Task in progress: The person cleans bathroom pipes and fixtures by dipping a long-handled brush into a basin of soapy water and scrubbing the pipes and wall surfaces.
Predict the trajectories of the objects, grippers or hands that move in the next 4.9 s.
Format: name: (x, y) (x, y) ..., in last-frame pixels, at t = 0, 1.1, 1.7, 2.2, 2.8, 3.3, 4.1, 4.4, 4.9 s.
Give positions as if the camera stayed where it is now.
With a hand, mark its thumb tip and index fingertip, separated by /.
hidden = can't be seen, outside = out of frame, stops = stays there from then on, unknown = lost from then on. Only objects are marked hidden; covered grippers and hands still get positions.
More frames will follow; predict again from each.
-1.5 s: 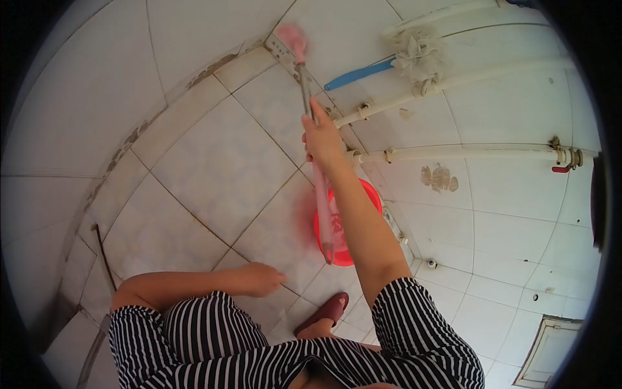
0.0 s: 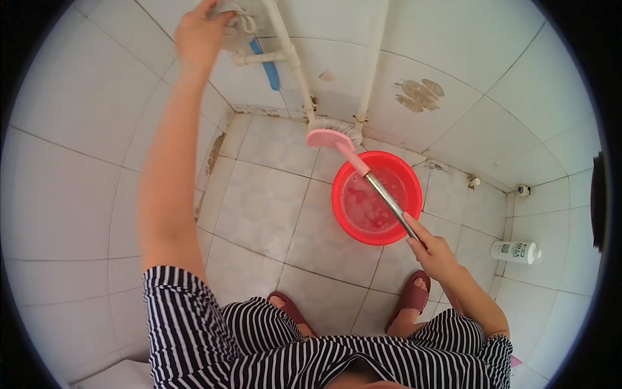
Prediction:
pink long-handled scrub brush: (391, 202) (344, 242) (373, 246) (426, 245) (387, 143) outside (139, 70) (187, 81) (171, 64)
blue-handled mesh bath sponge: (252, 42) outside outside outside hidden hidden hidden hidden hidden
left hand: (224, 17)/(212, 3) outside (110, 368)/(99, 362) (278, 275)/(289, 269) (302, 276)/(310, 275) (312, 278)/(322, 276) (306, 280)/(318, 279) (301, 275)/(313, 273) (305, 274)/(316, 272)
right hand: (409, 243)/(406, 213) (380, 258)/(362, 245) (393, 261)/(381, 241) (435, 255)/(432, 240) (418, 187)/(401, 150) unknown

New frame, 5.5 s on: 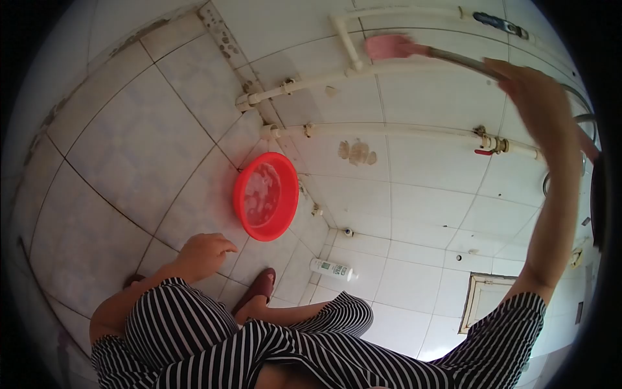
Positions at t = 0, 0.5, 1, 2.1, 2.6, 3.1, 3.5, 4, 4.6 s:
pink long-handled scrub brush: (486, 69) (430, 60) (449, 71) (508, 88) (444, 183) (364, 149) (332, 161) (307, 130) (297, 125)
left hand: (222, 252)/(232, 251) (219, 249)/(229, 249) (218, 247)/(226, 247) (220, 246)/(225, 245) (215, 252)/(221, 250) (207, 253)/(214, 250) (208, 250)/(216, 249) (200, 250)/(208, 248) (202, 251)/(210, 249)
right hand: (502, 77)/(486, 55) (449, 70)/(431, 45) (463, 82)/(453, 64) (525, 109)/(518, 81) (452, 211)/(451, 188) (375, 165)/(364, 146) (339, 186)/(336, 164) (295, 151)/(305, 130) (291, 148)/(296, 129)

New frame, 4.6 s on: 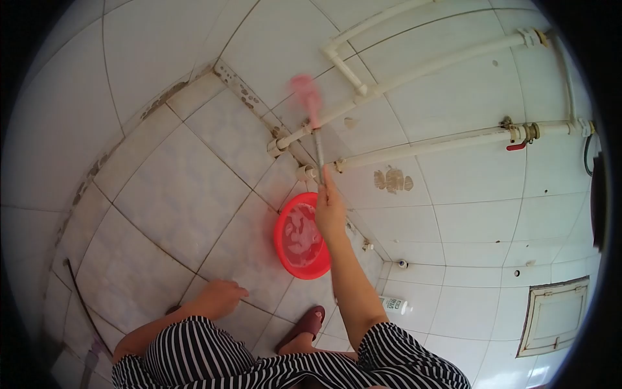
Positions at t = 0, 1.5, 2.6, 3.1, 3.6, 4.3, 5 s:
pink long-handled scrub brush: (321, 165) (260, 188) (262, 139) (245, 162) (267, 144) (290, 170) (280, 207)
left hand: (235, 297)/(244, 295) (243, 255)/(243, 238) (220, 282)/(227, 277) (220, 283)/(229, 279) (218, 284)/(227, 279) (220, 286)/(228, 280) (230, 272)/(233, 265)
right hand: (318, 191)/(321, 170) (272, 260)/(279, 229) (252, 208)/(264, 182) (251, 212)/(258, 186) (263, 213)/(271, 187) (290, 229)/(297, 204) (285, 269)/(287, 250)

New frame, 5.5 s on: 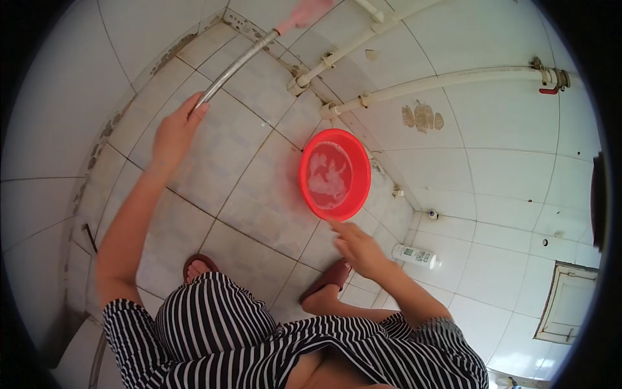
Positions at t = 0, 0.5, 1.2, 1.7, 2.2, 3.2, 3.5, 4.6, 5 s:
pink long-handled scrub brush: (214, 88) (223, 79) (223, 61) (231, 67) (226, 63) (226, 60) (223, 68) (191, 90) (289, 132)
left hand: (203, 104)/(199, 94) (214, 89)/(214, 76) (205, 78)/(209, 59) (215, 80)/(221, 62) (210, 74)/(214, 56) (207, 74)/(214, 55) (212, 78)/(217, 61) (177, 107)/(175, 91) (281, 176)/(280, 159)
right hand: (336, 243)/(332, 221) (424, 255)/(423, 244) (420, 253)/(418, 244) (419, 252)/(416, 243) (418, 256)/(414, 248) (416, 258)/(411, 251) (416, 258)/(412, 251) (415, 256)/(410, 248) (384, 232)/(378, 215)

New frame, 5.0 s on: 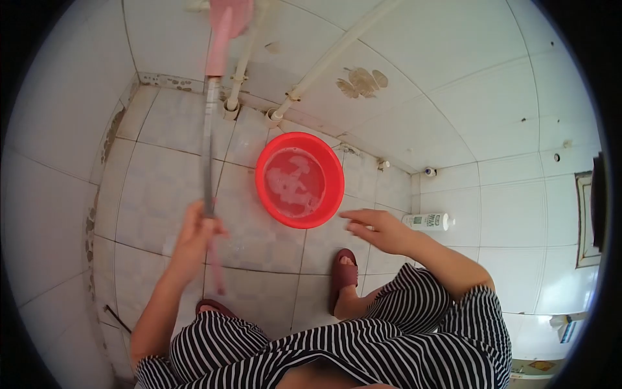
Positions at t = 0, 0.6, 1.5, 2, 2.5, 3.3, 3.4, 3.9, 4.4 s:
pink long-handled scrub brush: (207, 175) (365, 202) (441, 173) (395, 160) (396, 156) (411, 126) (410, 120) (358, 144) (368, 136)
left hand: (213, 219)/(213, 201) (315, 268)/(316, 269) (290, 276)/(292, 277) (284, 275)/(286, 275) (282, 273)/(284, 274) (282, 266)/(285, 268) (277, 269)/(280, 271) (269, 263)/(273, 265) (270, 265)/(274, 268)
right hand: (351, 227)/(340, 211) (383, 213)/(373, 205) (444, 203)/(438, 196) (411, 193)/(407, 166) (405, 185)/(406, 159) (409, 147)/(410, 120) (411, 142)/(414, 116) (365, 153)/(364, 131) (365, 155)/(366, 134)

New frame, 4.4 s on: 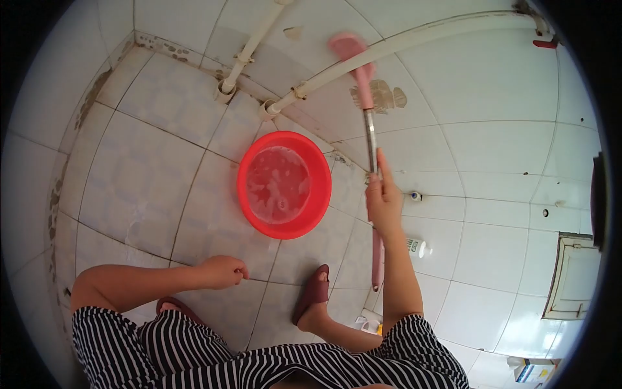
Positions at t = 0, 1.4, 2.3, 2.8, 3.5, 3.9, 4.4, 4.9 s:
pink long-handled scrub brush: (373, 159) (489, 162) (513, 160) (517, 143) (526, 145) (505, 139) (501, 146) (394, 149)
right hand: (366, 179)/(371, 155) (492, 177)/(488, 150) (518, 180)/(514, 151) (514, 170)/(514, 140) (518, 167)/(522, 139) (512, 167)/(513, 139) (492, 166)/(499, 139) (404, 170)/(402, 145)

